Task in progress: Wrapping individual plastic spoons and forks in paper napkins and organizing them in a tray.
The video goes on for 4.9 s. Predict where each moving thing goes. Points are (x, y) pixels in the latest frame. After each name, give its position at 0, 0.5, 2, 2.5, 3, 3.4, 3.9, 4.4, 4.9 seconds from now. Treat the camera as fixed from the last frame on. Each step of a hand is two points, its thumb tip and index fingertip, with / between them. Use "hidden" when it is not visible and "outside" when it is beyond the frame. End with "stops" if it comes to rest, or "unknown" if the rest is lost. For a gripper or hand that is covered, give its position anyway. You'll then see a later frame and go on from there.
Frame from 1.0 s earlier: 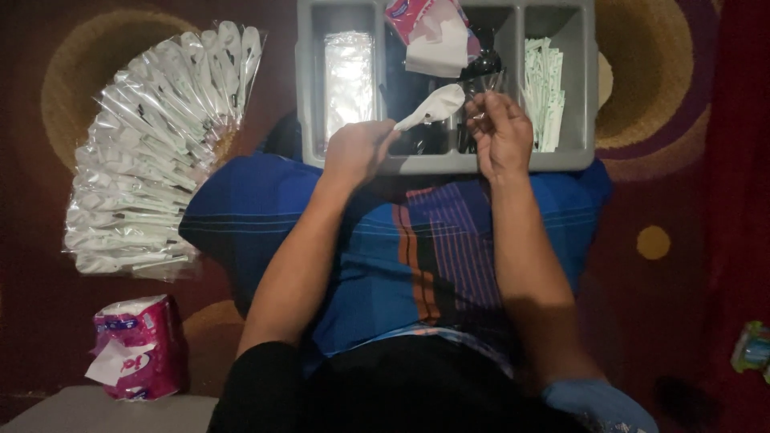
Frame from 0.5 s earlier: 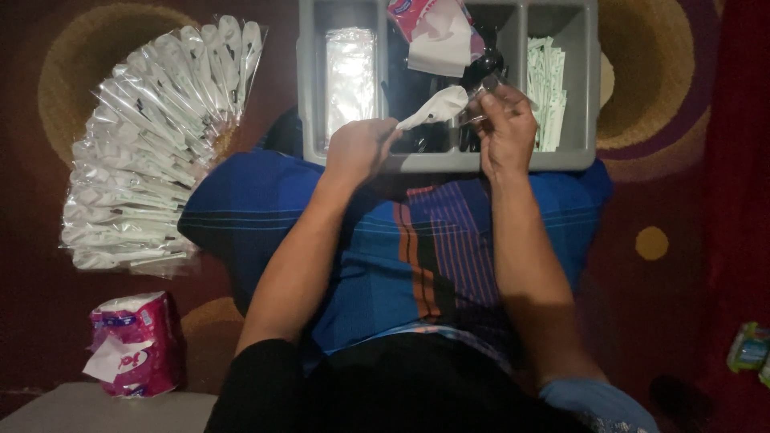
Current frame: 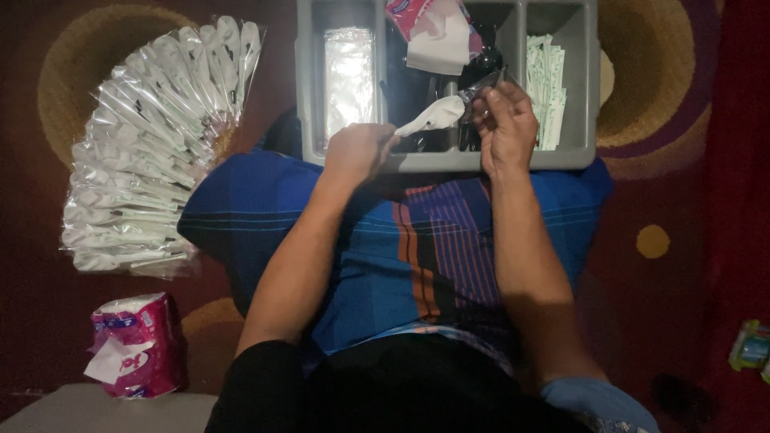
napkin-wrapped plastic cutlery: (428, 118) (429, 119) (427, 120) (427, 119) (431, 114) (433, 111) (458, 103) (463, 98) (463, 92)
clear plastic sleeve: (484, 96) (483, 96) (484, 93) (479, 97) (469, 105) (456, 104) (460, 101) stops
left hand: (388, 135)/(394, 139) (387, 137)/(391, 143) (391, 140)/(386, 145) (393, 141)/(386, 145) (401, 139)/(400, 141) (407, 140)/(404, 145) (404, 150)/(398, 119) (411, 149)/(406, 110) (411, 141)/(404, 103)
right hand: (491, 94)/(504, 87) (489, 94)/(503, 87) (475, 104)/(490, 88) (465, 107)/(474, 90) (445, 115)/(455, 97) (425, 125)/(438, 109) (449, 111)/(463, 98) (451, 110)/(465, 96) (432, 121)/(448, 107)

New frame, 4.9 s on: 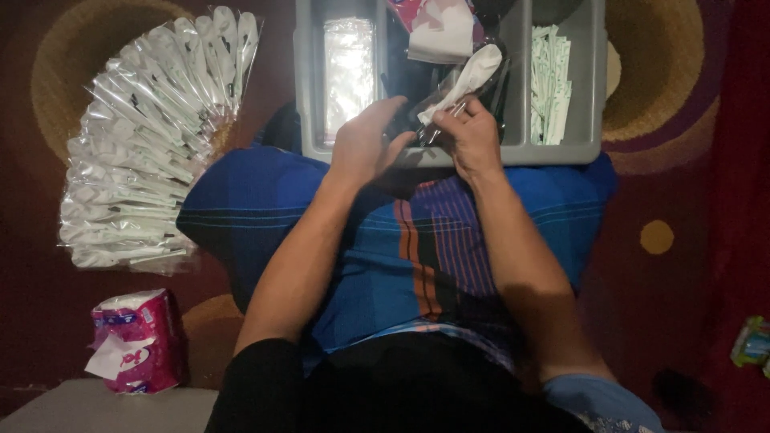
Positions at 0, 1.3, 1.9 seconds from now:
napkin-wrapped plastic cutlery: (463, 84) (447, 90) (409, 77)
clear plastic sleeve: (458, 91) (443, 98) (405, 96)
left hand: (410, 135)/(403, 97) (415, 126)/(405, 106) (399, 116)/(395, 110)
right hand: (432, 115)/(448, 100) (414, 138)/(419, 115) (405, 189)/(391, 167)

